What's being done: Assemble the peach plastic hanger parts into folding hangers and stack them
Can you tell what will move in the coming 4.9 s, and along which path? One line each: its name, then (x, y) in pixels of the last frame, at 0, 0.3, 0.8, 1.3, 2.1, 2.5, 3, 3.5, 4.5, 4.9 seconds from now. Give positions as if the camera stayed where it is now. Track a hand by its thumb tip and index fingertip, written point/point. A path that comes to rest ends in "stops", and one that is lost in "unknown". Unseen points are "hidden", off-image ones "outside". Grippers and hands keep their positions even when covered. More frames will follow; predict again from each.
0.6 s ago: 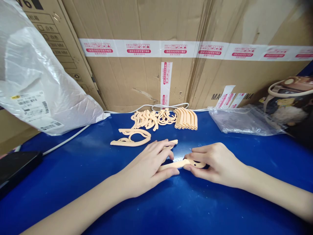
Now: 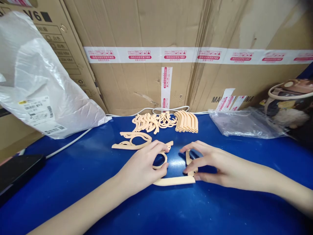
peach folding hanger: (169, 170) (169, 183) (170, 177) (169, 177) (182, 170) (184, 169) (173, 156) (173, 159) (136, 138) (136, 137)
left hand: (165, 163)/(172, 155) (165, 161)/(169, 154) (165, 160)/(169, 158) (170, 162)/(172, 160) (164, 168)/(177, 157) (177, 179)/(180, 152) (174, 171)/(173, 142) (179, 183)/(173, 140) (136, 148)/(137, 130) (138, 146)/(138, 127)
right hand: (196, 178)/(190, 180) (199, 206)/(192, 204) (190, 199)/(189, 190) (198, 182)/(182, 189) (195, 160)/(181, 161) (198, 169)/(179, 152) (190, 151)/(193, 157) (190, 159)/(201, 164) (190, 161)/(181, 153) (190, 161)/(181, 153)

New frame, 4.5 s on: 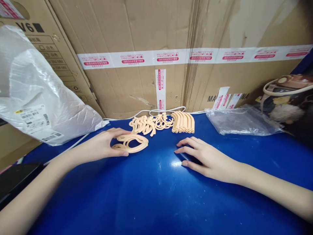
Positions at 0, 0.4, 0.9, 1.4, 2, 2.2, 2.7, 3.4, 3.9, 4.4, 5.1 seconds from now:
left hand: (130, 152)/(133, 134) (132, 150)/(133, 131) (133, 151)/(133, 130) (118, 151)/(122, 130) stops

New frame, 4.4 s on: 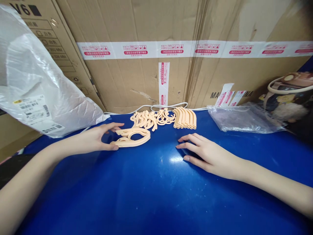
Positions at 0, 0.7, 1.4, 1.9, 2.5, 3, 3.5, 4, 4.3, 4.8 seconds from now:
long curved peach hanger arm: (194, 117) (194, 117) (194, 117) (194, 117) (194, 117) (194, 117) (196, 117) (181, 150) (177, 165) (180, 173)
long curved peach hanger arm: (191, 117) (191, 117) (191, 117) (191, 117) (191, 117) (191, 117) (193, 117) (181, 145) (177, 159) (179, 167)
left hand: (120, 145)/(124, 125) (119, 146)/(124, 123) (119, 145)/(125, 124) (118, 145)/(124, 124) (119, 143)/(123, 123) (142, 139)/(145, 126) (168, 162)/(172, 163) (168, 160)/(173, 144) (168, 165)/(166, 164) (167, 175)/(161, 172)
right hand: (185, 159)/(176, 150) (151, 161)/(144, 135) (153, 162)/(146, 137) (153, 165)/(146, 137) (189, 120)/(185, 117) (189, 114)/(195, 114) (190, 115)/(194, 112) (191, 152)/(184, 148) (180, 168)/(184, 169) (174, 115)/(176, 116)

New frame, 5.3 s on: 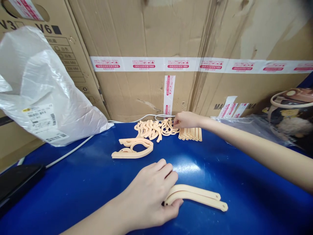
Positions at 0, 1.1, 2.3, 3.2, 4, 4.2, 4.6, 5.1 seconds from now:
peach hanger hook: (173, 123) (171, 162) (193, 164) (195, 169) stops
pair of small peach hanger clips: hidden hidden (149, 125) (173, 167) (175, 156) (175, 157) (175, 161) (173, 160)
left hand: (177, 199)/(170, 193) (155, 165)/(160, 167) (156, 123)/(153, 121) (188, 143)/(181, 142) (183, 160)/(180, 163) (181, 162)/(180, 164) (184, 166)/(183, 173) (174, 164)/(170, 169)
right hand: (173, 127)/(176, 127) (178, 170)/(182, 173) (203, 175)/(202, 174) (194, 152)/(186, 143) (182, 152)/(183, 138) (184, 155)/(185, 136) (181, 161)/(178, 139) (179, 156)/(174, 152)

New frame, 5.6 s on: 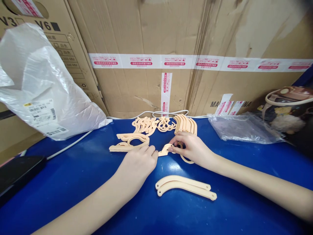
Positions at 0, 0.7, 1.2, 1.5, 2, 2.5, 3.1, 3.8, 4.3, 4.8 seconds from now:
long curved peach hanger arm: (184, 186) (184, 186) (184, 186) (184, 186) (184, 186) (184, 186) (185, 186) (185, 186) (188, 190) (189, 169)
peach hanger hook: (184, 159) (184, 159) (184, 157) (183, 156) (183, 156) (182, 156) (189, 159) (182, 146) stops
left hand: (148, 157)/(153, 156) (149, 159)/(158, 154) (159, 158)/(163, 158) (161, 164)/(151, 172) (161, 163)/(154, 173) (162, 166)/(152, 177) (171, 191)/(164, 191) (174, 191)/(170, 192) (175, 193)/(167, 193) (161, 153)/(157, 157)
right hand: (168, 148)/(170, 148) (168, 148)/(169, 145) (186, 146)/(182, 147) (189, 149)/(188, 151) (190, 149)/(186, 150) (188, 144)/(185, 146) (189, 148)/(189, 150) (170, 157)/(176, 157) (171, 155)/(174, 157) (173, 155)/(175, 155)

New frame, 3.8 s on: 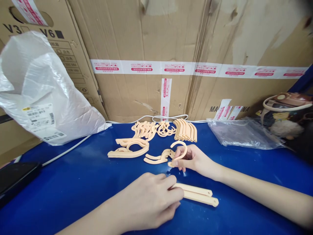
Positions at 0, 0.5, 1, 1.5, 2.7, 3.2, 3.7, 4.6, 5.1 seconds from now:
long curved peach hanger arm: (187, 195) (190, 200) (192, 177) (152, 158) (148, 167) (148, 168) (149, 171) (151, 178) (150, 195)
long curved peach hanger arm: (185, 187) (185, 187) (185, 187) (185, 187) (185, 187) (185, 187) (185, 187) (177, 184) (188, 172)
peach hanger hook: (183, 152) (183, 152) (181, 151) (179, 154) (179, 150) (180, 152) (180, 151) (167, 141) (169, 148)
left hand: (176, 201)/(171, 202) (177, 203)/(168, 203) (163, 161)/(158, 165) (160, 153)/(154, 171) (161, 173)/(172, 165) (162, 175)/(171, 166) (168, 177)/(169, 170) (171, 154)/(174, 161) (174, 163)/(177, 158)
right hand: (172, 165)/(177, 164) (172, 162)/(175, 164) (174, 162)/(176, 162) (174, 164)/(173, 149) (177, 159)/(174, 147) (176, 162)/(172, 140) (175, 160)/(171, 138) (179, 182)/(178, 186) (186, 174)/(184, 179)

